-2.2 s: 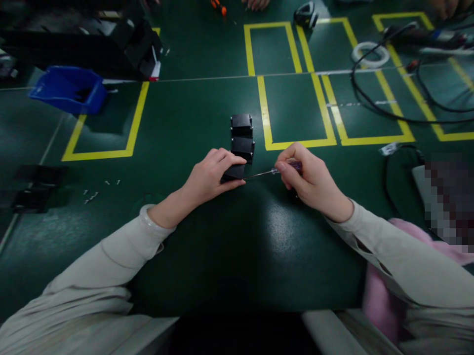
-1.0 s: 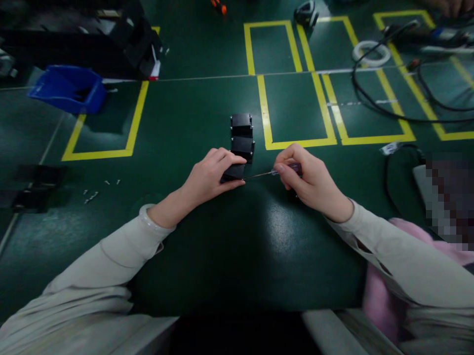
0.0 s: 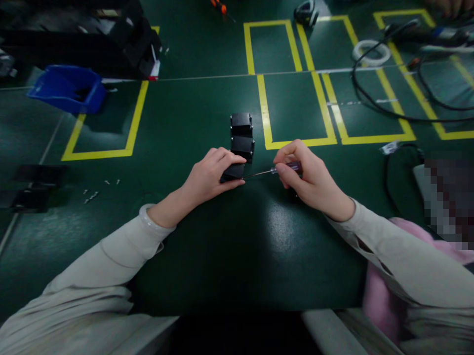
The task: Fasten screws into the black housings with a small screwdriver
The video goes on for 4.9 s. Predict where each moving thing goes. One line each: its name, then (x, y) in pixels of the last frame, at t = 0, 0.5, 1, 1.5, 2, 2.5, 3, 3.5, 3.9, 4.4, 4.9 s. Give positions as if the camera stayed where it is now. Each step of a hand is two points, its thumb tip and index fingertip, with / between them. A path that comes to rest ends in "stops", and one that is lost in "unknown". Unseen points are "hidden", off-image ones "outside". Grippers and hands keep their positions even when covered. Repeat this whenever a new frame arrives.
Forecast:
right hand: (275, 168)/(277, 166) (274, 169)/(278, 172) (273, 167)/(280, 171) (273, 167)/(280, 171) (274, 168)/(278, 172) (275, 170)/(277, 167) (277, 169)/(278, 164) (273, 170)/(279, 176) (272, 170)/(279, 174) (274, 167)/(280, 170) (275, 167)/(278, 166)

